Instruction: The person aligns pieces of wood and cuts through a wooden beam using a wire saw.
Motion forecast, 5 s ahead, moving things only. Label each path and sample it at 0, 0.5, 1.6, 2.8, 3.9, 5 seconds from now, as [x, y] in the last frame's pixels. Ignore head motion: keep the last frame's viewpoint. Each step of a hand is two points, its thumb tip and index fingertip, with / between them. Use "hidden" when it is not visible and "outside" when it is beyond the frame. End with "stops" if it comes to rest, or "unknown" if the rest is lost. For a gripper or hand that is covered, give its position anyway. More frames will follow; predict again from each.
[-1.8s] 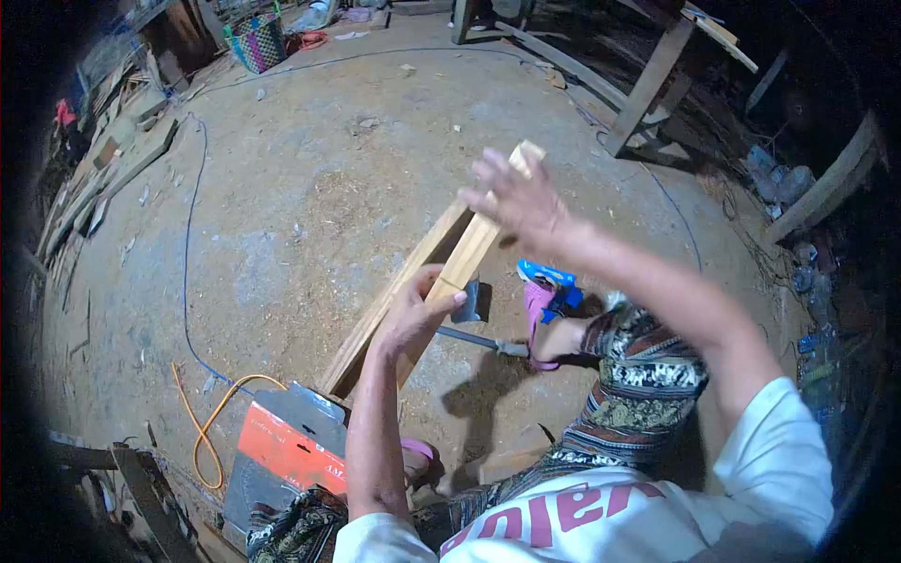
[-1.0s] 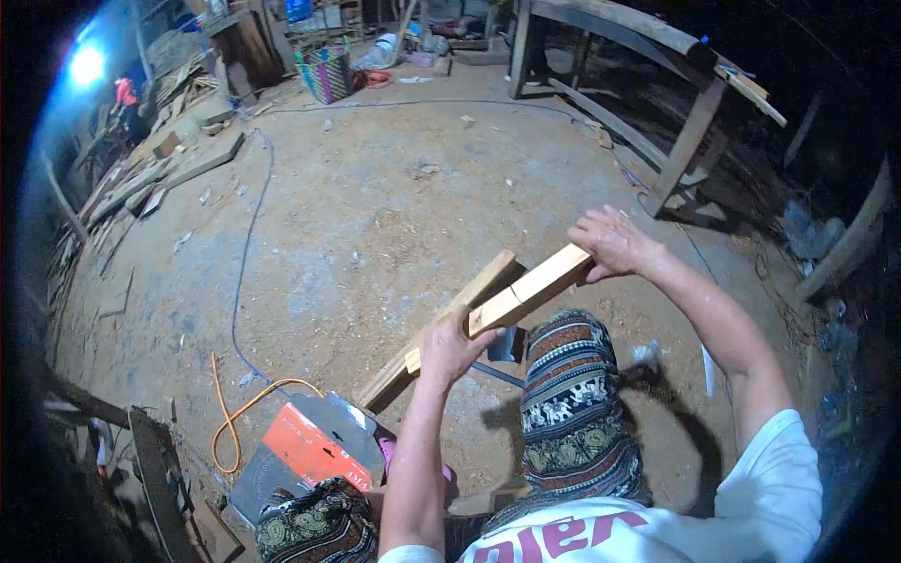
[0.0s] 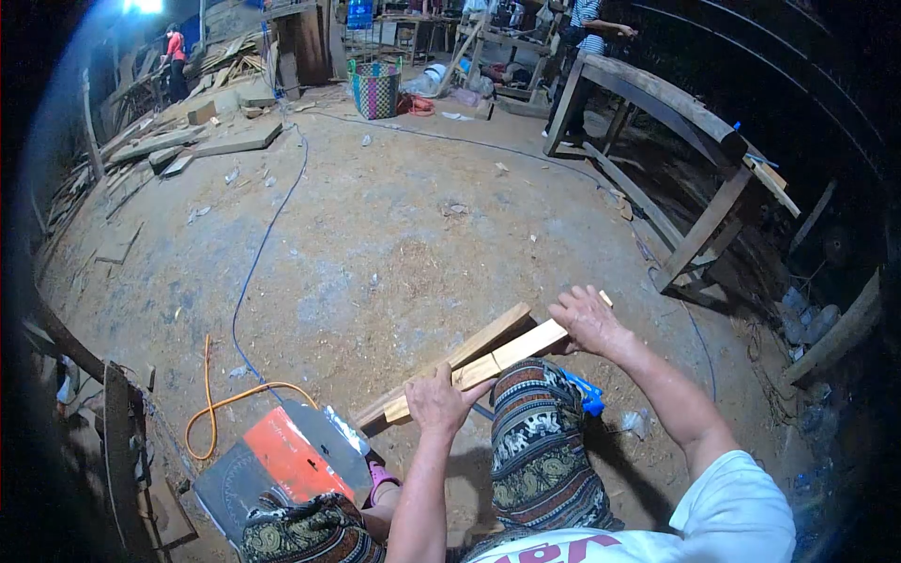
light wooden beam: [494, 363] [465, 367] [437, 350] [442, 357] [433, 361] [432, 363]
thin-bladed hand saw: [484, 412] [484, 412] [489, 412] [498, 412] [501, 425] [479, 402]
left hand: [490, 385]/[449, 381] [474, 379]/[444, 393] [427, 384]/[412, 369] [430, 390]/[417, 368] [431, 387]/[415, 368] [434, 377]/[413, 373]
right hand: [566, 341]/[560, 316] [524, 338]/[511, 309] [494, 437]/[501, 432] [503, 430]/[509, 415] [525, 449]/[529, 441] [499, 423]/[502, 426]

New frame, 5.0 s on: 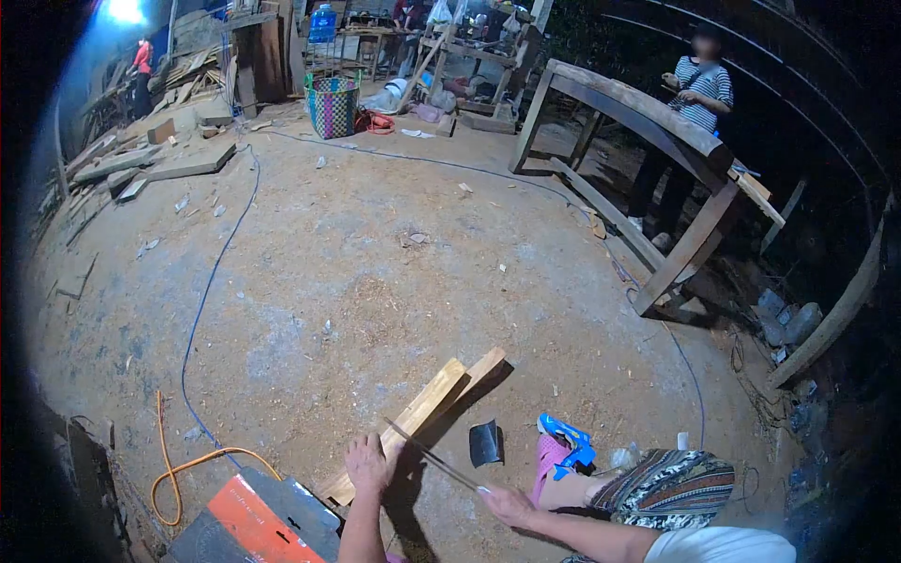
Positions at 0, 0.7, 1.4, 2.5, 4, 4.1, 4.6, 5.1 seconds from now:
thin-bladed hand saw: [456, 474] [416, 446] [420, 446] [408, 435] [409, 436] [418, 442] [422, 445] [427, 447]
left hand: [402, 448]/[378, 442] [402, 440]/[381, 442] [395, 434]/[380, 438] [396, 435]/[379, 439] [387, 427]/[380, 435] stops
right hand: [482, 494]/[484, 493] [442, 471]/[447, 469] [440, 465]/[441, 460] [433, 458]/[437, 452] [436, 456]/[437, 449] [442, 460]/[444, 452] stops

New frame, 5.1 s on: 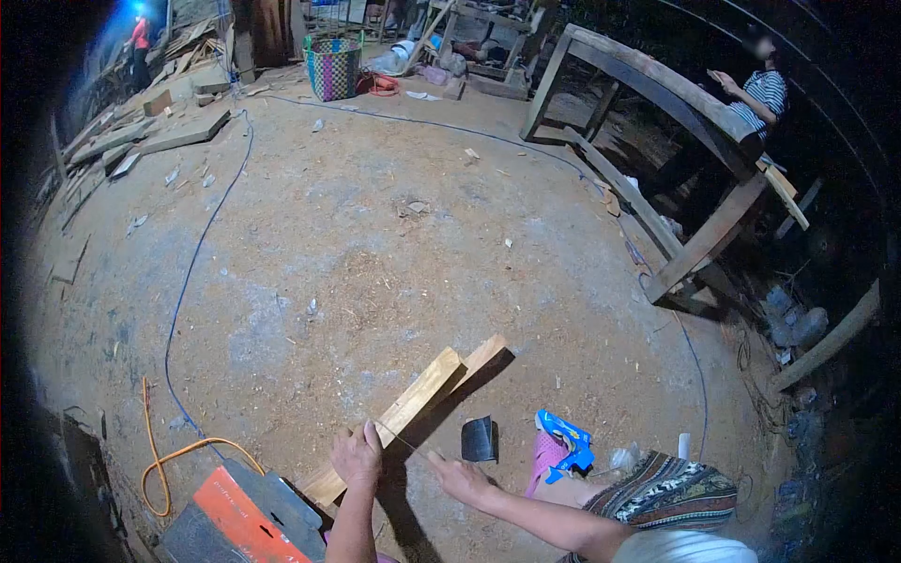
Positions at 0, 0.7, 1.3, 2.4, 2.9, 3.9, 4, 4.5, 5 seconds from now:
thin-bladed hand saw: [414, 448] [415, 450] [393, 432] [410, 446] [402, 441] [403, 441] [423, 454] [409, 445] [394, 433]
right hand: [434, 470]/[431, 454] [433, 467]/[441, 457] [413, 453]/[421, 451] [430, 467]/[437, 468] [418, 455]/[428, 461] [422, 458]/[426, 456] [436, 467]/[439, 466] [429, 465]/[434, 466] [410, 452]/[416, 450]

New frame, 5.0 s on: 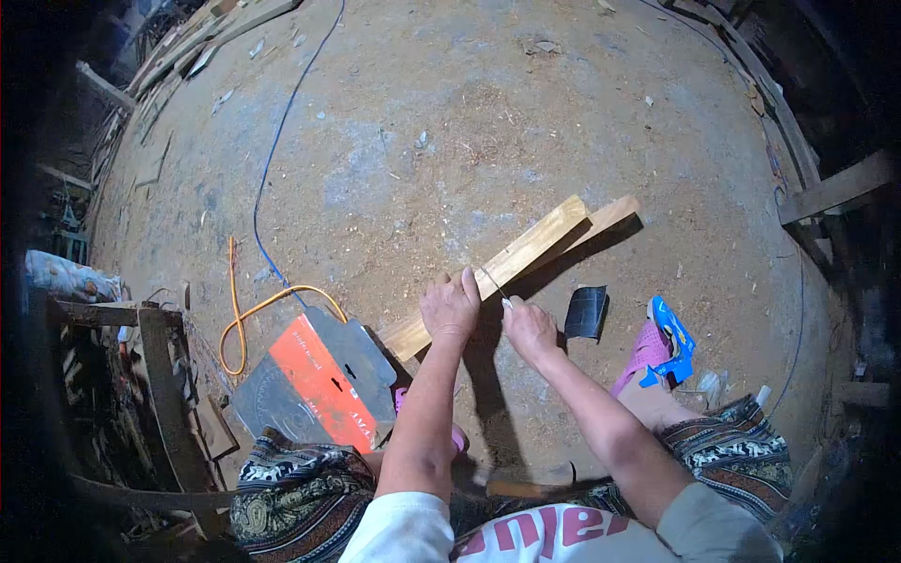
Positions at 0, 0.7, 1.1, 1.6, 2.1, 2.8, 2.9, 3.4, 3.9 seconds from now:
thin-bladed hand saw: [497, 287] [516, 308] [522, 315] [504, 295] [489, 276] [515, 306] [503, 291] [515, 304] [503, 286]
right hand: [510, 312]/[517, 311] [528, 334]/[535, 334] [536, 339]/[539, 336] [521, 322]/[529, 329] [513, 309]/[519, 313] [531, 331]/[538, 334] [522, 322]/[531, 326] [532, 340]/[538, 341] [521, 316]/[529, 317]

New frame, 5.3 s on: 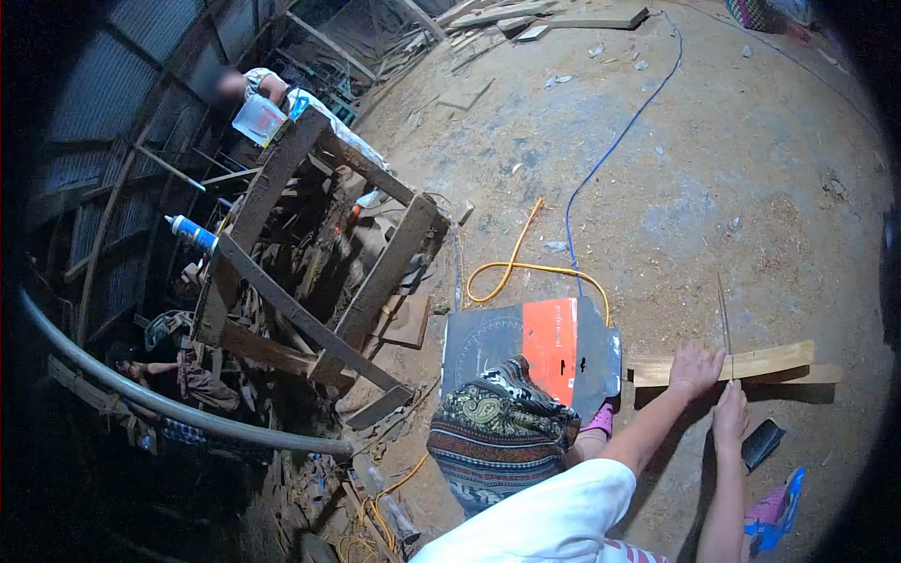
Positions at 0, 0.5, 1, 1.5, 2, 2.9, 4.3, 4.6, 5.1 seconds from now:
thin-bladed hand saw: [729, 352] [729, 353] [728, 379] [728, 402] [728, 399] [729, 401] [729, 342] [730, 360] [729, 364]
left hand: [721, 353]/[708, 358] [720, 354]/[706, 358] [721, 355]/[702, 360] [721, 352]/[708, 355] [720, 353]/[708, 354] [723, 352]/[710, 353] [774, 375]/[760, 385] [750, 452]/[734, 465] [705, 460]/[703, 468]
right hand: [729, 391]/[732, 392] [727, 393]/[732, 390] [729, 410]/[733, 414] [724, 426]/[730, 428] [725, 422]/[729, 424] [725, 430]/[730, 428] [729, 391]/[730, 389] [723, 394]/[726, 398] [722, 399]/[724, 406]

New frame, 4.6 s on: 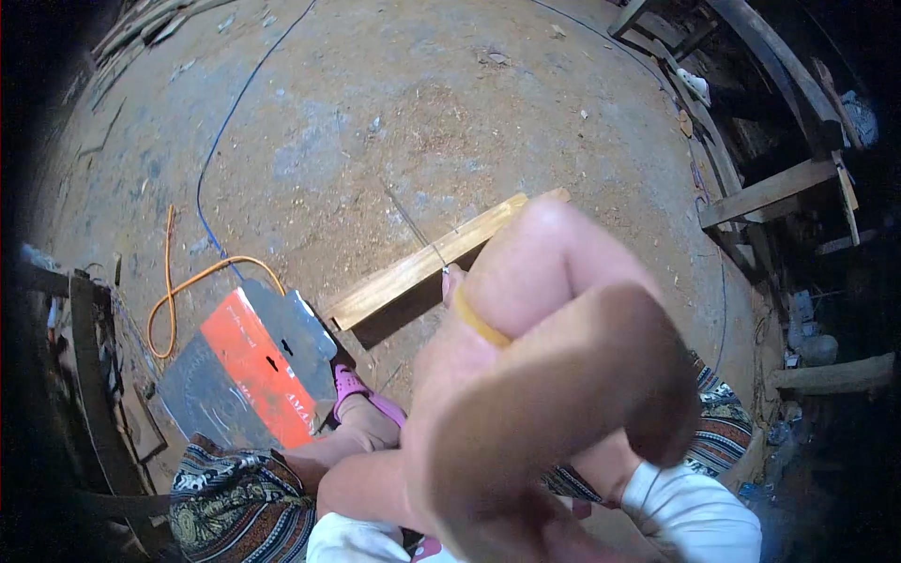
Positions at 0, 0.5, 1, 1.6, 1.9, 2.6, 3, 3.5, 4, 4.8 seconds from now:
thin-bladed hand saw: [429, 243] [432, 247] [434, 250] [434, 251] [435, 252] [434, 252] [433, 252] [439, 281] [434, 255] [433, 252]
left hand: [569, 283]/[540, 327] [478, 365]/[489, 369] [524, 353]/[515, 340] [622, 397]/[602, 361] [616, 426]/[597, 390] [667, 471]/[661, 438] [625, 330]/[612, 285] [454, 240]/[437, 218] [415, 243]/[406, 242] [414, 238]/[405, 247]

